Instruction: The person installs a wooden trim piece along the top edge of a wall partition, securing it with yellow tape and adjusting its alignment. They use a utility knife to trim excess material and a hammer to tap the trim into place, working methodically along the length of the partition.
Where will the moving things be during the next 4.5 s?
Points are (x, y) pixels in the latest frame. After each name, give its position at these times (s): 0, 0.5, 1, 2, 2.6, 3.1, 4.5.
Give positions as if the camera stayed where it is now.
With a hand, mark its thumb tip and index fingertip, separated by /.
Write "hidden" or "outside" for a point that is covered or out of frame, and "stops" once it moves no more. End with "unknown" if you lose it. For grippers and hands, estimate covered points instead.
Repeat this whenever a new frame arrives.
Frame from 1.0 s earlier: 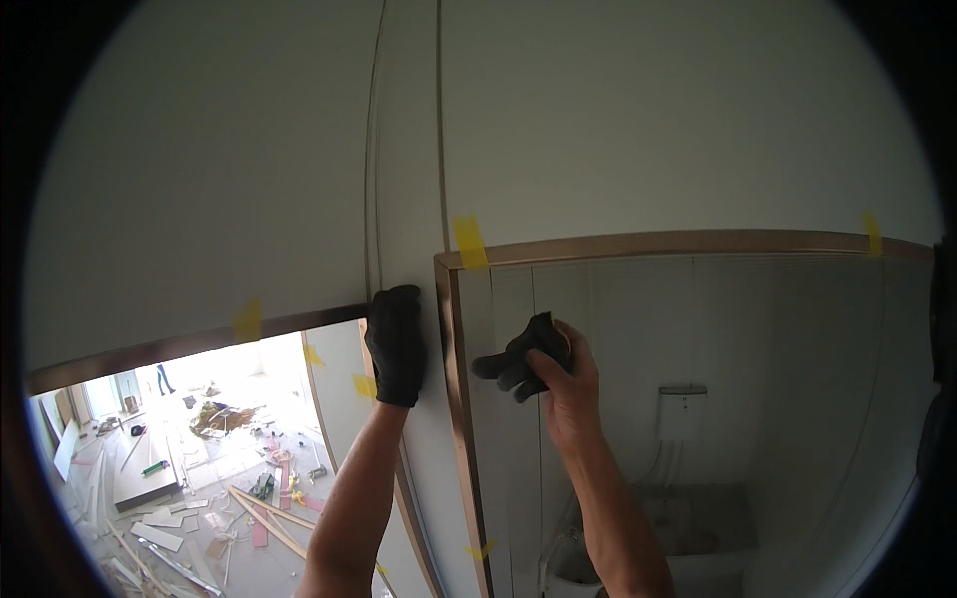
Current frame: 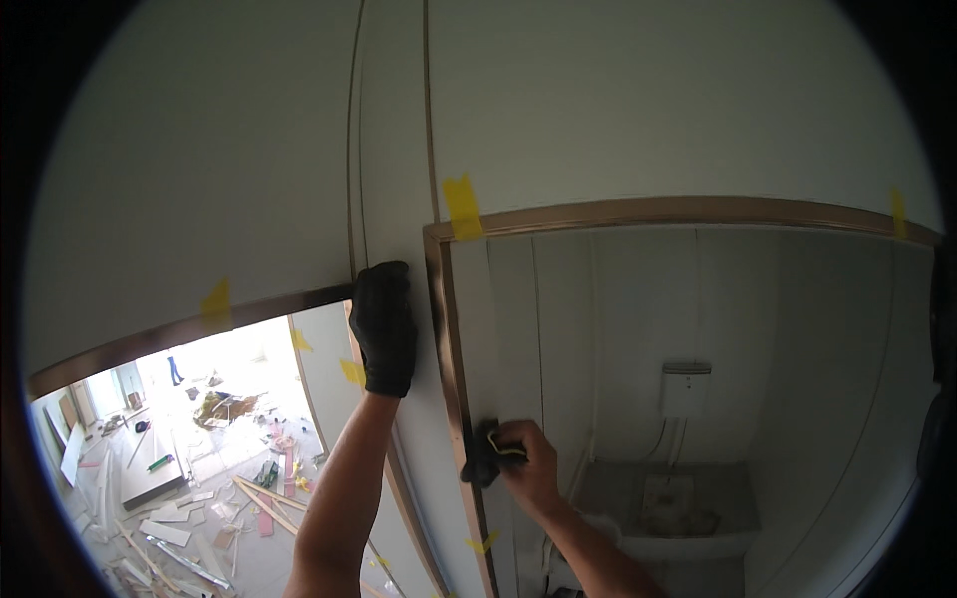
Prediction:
black work glove with yellow cuff edge: (484, 451) (477, 366) (471, 347) (695, 239) (685, 157) (701, 158) (675, 347)
left hand: (395, 290)/(400, 273) (396, 297)/(403, 277) (389, 292)/(398, 275) (392, 251)/(410, 239) (397, 245)/(412, 237) (392, 240)/(421, 235) (424, 235)/(442, 233)
right hand: (493, 436)/(499, 423) (485, 353)/(492, 339) (479, 355)/(492, 338) (687, 228)/(728, 205) (687, 140)/(718, 118) (706, 137)/(732, 124) (664, 330)/(697, 284)

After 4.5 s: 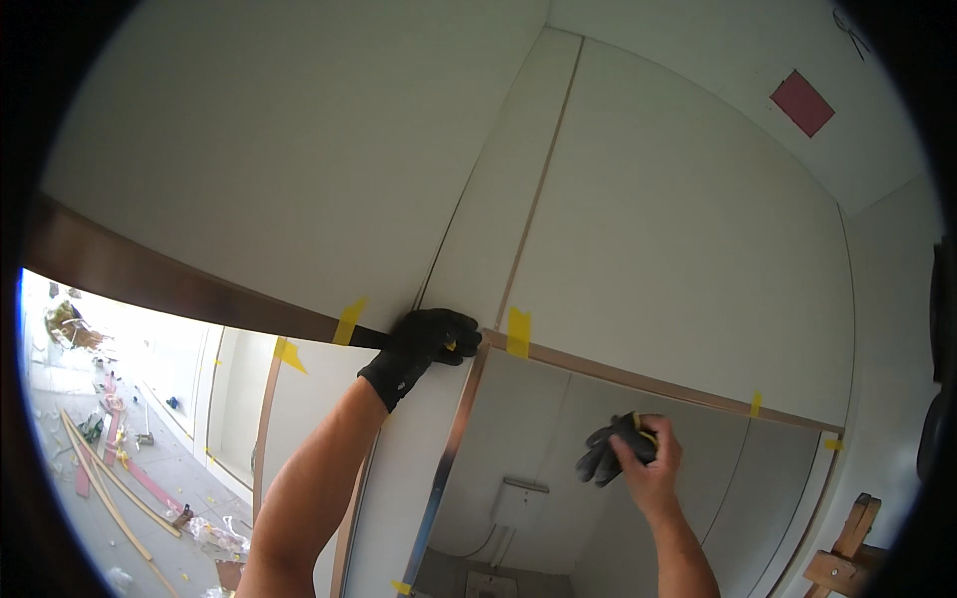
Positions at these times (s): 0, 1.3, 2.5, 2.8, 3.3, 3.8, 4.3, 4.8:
black work glove with yellow cuff edge: (615, 448) (487, 457) (492, 417) (493, 415) (492, 415) (489, 420) (539, 466) (591, 491)
left hand: (460, 323)/(470, 327) (451, 323)/(465, 326) (448, 325)/(461, 323) (445, 326)/(459, 323) (441, 330)/(459, 327) (443, 325)/(462, 327) (445, 319)/(458, 326) (436, 319)/(450, 320)
right hand: (610, 438)/(635, 418) (477, 444)/(492, 384) (502, 388)/(468, 364) (503, 388)/(467, 363) (505, 390)/(468, 363) (499, 395)/(468, 365) (545, 459)/(540, 422) (596, 483)/(601, 453)

